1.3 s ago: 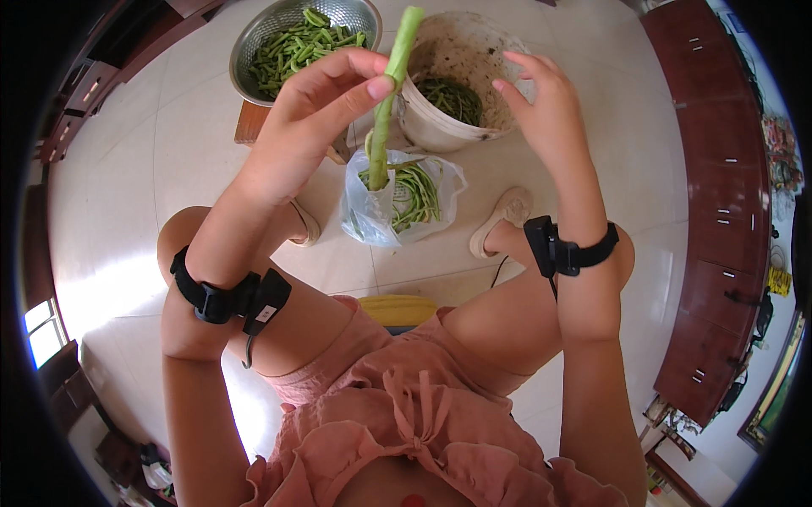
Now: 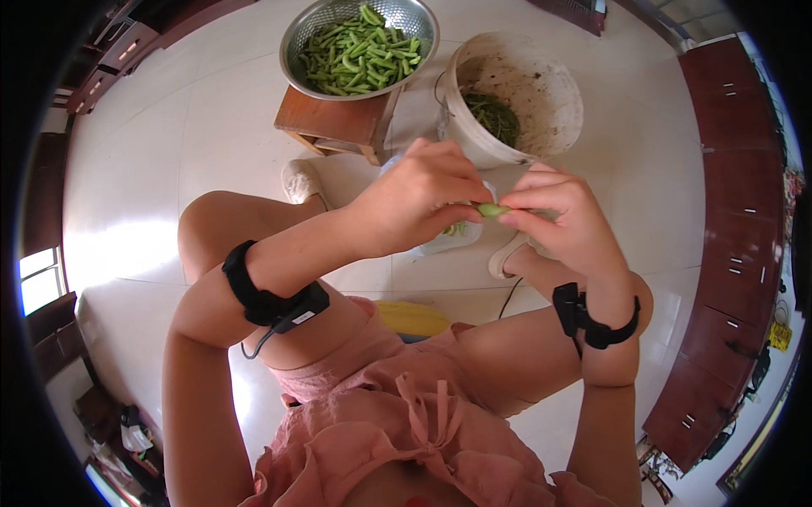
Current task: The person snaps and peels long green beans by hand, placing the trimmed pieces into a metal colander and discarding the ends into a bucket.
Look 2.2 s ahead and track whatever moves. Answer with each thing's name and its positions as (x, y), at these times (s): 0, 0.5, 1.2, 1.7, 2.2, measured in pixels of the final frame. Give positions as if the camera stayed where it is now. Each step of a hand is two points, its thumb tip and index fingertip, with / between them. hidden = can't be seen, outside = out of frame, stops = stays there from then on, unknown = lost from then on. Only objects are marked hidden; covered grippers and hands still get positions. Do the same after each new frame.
long green bean: (486, 210) (502, 277) (495, 239) (485, 222) (487, 220)
short green bean tip: hidden hidden hidden (619, 179) (591, 221)
left hand: (469, 218)/(484, 201) (479, 275)/(495, 269) (509, 243)/(519, 233) (488, 225)/(498, 212) (482, 230)/(499, 213)
right hand: (504, 218)/(502, 208) (519, 283)/(509, 281) (545, 232)/(550, 214) (605, 184)/(603, 160) (590, 227)/(587, 188)

